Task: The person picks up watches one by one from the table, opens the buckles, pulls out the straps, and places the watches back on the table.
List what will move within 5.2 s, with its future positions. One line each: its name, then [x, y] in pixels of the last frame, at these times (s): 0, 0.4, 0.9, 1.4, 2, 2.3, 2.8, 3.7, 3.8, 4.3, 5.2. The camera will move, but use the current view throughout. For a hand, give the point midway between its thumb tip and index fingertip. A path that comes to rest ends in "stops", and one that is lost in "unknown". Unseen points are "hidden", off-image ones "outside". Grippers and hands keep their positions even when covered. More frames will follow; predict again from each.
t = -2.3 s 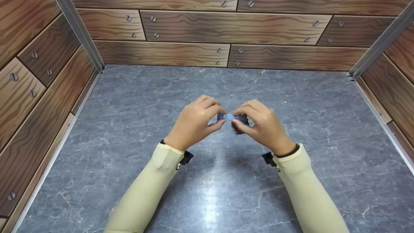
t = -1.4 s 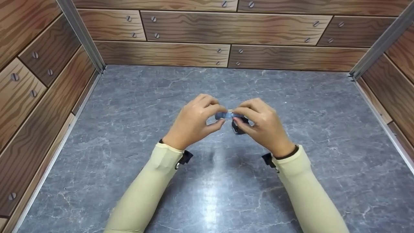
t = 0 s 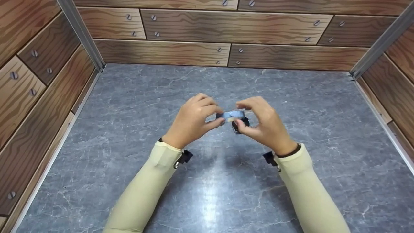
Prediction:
light blue strap watch: [230, 116] [230, 115] [229, 122] [228, 125] [226, 128] [226, 128] [226, 125] stops
left hand: [229, 119] [229, 119] [235, 125] [236, 128] [237, 129] [235, 129] stops
right hand: [243, 115] [245, 116] [238, 123] stops

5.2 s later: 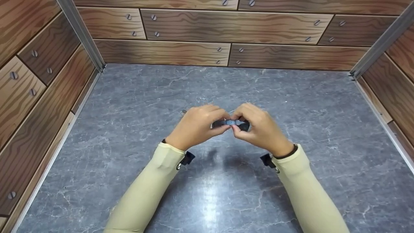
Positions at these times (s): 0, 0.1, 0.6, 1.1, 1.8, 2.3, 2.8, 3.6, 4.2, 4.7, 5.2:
light blue strap watch: [228, 123] [228, 123] [229, 121] [229, 123] [230, 125] [229, 125] [228, 128] [227, 127] [228, 129] stops

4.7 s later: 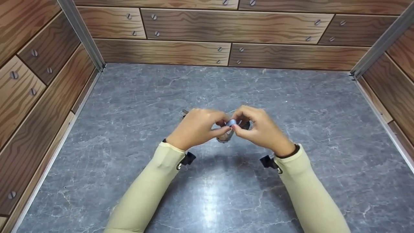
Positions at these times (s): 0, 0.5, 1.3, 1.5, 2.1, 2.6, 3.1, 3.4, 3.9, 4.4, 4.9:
right hand: [237, 128] [238, 126] [237, 126] [237, 126] [237, 125] [237, 125] [237, 122] [238, 122] [236, 125] [239, 121] [242, 120]

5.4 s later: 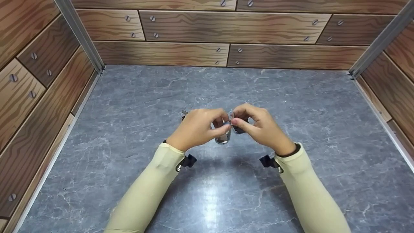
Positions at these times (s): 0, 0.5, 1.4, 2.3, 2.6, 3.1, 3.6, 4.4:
left hand: [234, 127] [235, 126] [234, 126] [230, 129] [228, 130] [227, 135] [228, 134] [228, 127]
right hand: [238, 123] [239, 123] [238, 125] [233, 130] [233, 131] [232, 134] [232, 134] [235, 128]

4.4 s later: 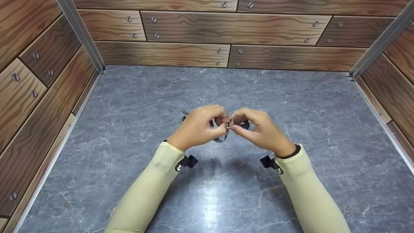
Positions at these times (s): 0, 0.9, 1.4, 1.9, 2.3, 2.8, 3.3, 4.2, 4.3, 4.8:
light blue strap watch: [224, 132] [226, 128] [227, 130] [226, 131] [226, 131] [225, 128] [226, 126] [225, 124] stops
left hand: [229, 128] [228, 125] [237, 127] [238, 126] [237, 127] [235, 124] [235, 119] [235, 118] [235, 117] [233, 115]

